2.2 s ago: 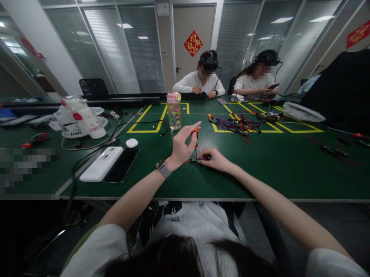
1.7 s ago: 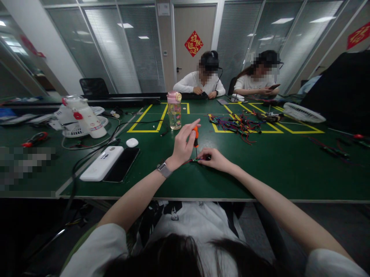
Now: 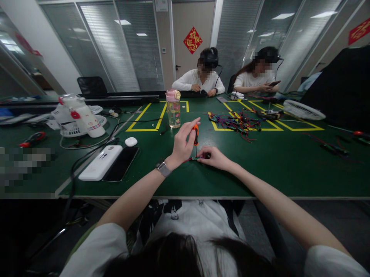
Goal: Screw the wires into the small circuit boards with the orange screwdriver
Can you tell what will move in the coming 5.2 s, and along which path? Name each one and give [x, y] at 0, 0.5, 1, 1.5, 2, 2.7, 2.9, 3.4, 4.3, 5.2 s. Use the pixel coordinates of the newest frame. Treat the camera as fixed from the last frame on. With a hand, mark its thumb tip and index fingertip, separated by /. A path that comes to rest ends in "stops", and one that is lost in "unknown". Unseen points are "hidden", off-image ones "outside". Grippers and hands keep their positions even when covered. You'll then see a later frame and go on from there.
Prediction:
left hand: [195, 130]/[202, 120] [199, 131]/[202, 123] [203, 133]/[201, 128] [198, 132]/[202, 123] [196, 130]/[202, 120] [197, 130]/[201, 122] [201, 131]/[200, 125] [198, 130]/[200, 123] [197, 130]/[200, 124] [197, 129]/[201, 120]

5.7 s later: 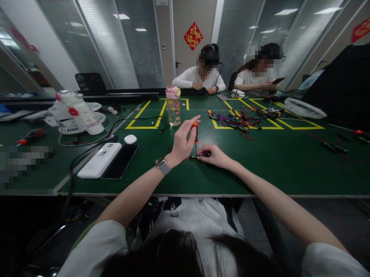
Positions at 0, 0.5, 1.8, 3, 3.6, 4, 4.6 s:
left hand: [196, 128]/[202, 117] [195, 127]/[202, 117] [200, 129]/[200, 125] [196, 128]/[203, 119] [196, 128]/[202, 119] [202, 130]/[203, 124] [198, 128]/[202, 120]

